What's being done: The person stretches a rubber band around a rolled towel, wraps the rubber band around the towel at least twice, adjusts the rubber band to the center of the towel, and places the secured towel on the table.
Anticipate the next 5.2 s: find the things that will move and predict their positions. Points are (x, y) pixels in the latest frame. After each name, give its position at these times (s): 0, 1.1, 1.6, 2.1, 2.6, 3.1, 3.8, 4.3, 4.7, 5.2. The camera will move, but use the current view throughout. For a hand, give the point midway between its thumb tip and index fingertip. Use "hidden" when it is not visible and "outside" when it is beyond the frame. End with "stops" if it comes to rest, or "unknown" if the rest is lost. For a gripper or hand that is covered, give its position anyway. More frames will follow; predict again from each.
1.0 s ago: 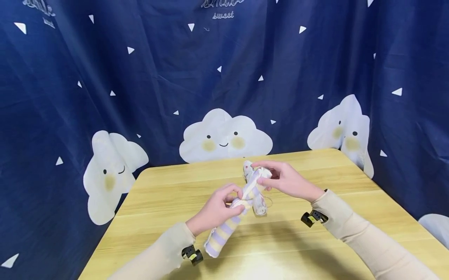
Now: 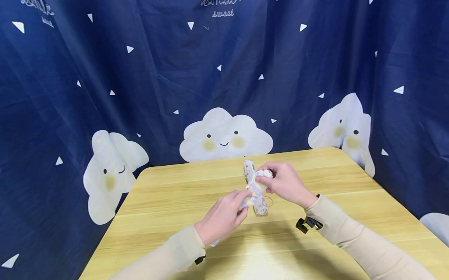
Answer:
left hand: (249, 202) (247, 209) (252, 205) (253, 203) (250, 209) (246, 207) (253, 207) (250, 207) (246, 213) (246, 215)
right hand: (255, 179) (262, 179) (261, 176) (261, 174) (262, 175) (262, 170) (263, 175) (261, 177) (259, 179) (261, 180)

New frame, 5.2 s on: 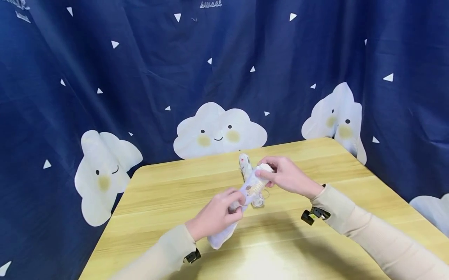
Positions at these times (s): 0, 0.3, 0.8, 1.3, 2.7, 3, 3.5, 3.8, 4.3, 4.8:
left hand: (241, 209) (237, 207) (241, 207) (243, 202) (238, 204) (243, 201) (241, 202) (238, 207) (236, 209) (235, 203)

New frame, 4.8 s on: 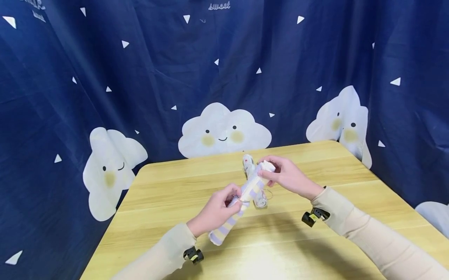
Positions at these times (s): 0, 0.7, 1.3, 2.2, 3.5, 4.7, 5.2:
purple and yellow striped rolled towel: (243, 201) (248, 199) (246, 199) (243, 202) (242, 202) (211, 186) (206, 184)
thin rubber band: (244, 201) (251, 198) (248, 200) (243, 204) (243, 202) (212, 183) (207, 182)
left hand: (240, 202) (250, 203) (244, 210) (241, 204) (243, 197) (209, 182) (204, 179)

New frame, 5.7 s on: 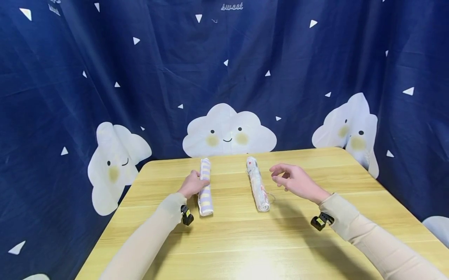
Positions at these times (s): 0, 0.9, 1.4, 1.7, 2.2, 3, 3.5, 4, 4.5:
left hand: (203, 180) (200, 177) (204, 176) (214, 177) (231, 179) (252, 180) (255, 180) (254, 181) (253, 184)
right hand: (271, 176) (272, 180) (272, 181) (272, 181) (273, 183) (273, 192) (272, 198) stops

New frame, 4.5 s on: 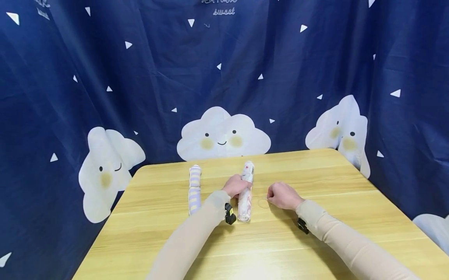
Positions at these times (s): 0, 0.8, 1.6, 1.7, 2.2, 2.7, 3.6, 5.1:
white patterned rolled towel: (246, 191) (240, 192) (235, 194) (234, 193) (231, 198) stops
thin rubber band: (265, 202) (265, 204) (266, 207) (265, 208) (270, 214) (266, 204) (269, 194) (270, 190)
right hand: (268, 201) (269, 203) (268, 205) (268, 205) (270, 210) (267, 207) (265, 192) (267, 187)

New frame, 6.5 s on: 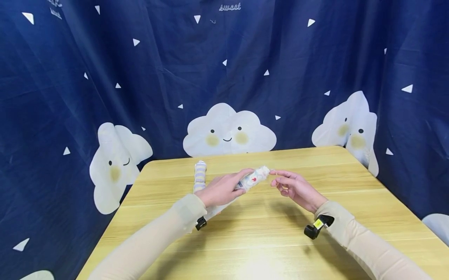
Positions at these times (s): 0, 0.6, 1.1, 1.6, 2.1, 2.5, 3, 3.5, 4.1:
white patterned rolled towel: (234, 193) (233, 194) (232, 193) (234, 194) (237, 196) (237, 197) (240, 197) (238, 196) (242, 197)
thin rubber band: (276, 178) (276, 177) (275, 176) (275, 173) (272, 175) (269, 176) (263, 177) (259, 180) hidden
left hand: (250, 182) (250, 182) (249, 182) (250, 183) (254, 188) (255, 191) (256, 187) (252, 183) (258, 184)
right hand: (272, 177) (274, 174) (273, 171) (272, 171) (268, 176) (265, 177) (258, 180) (258, 182) (255, 183)

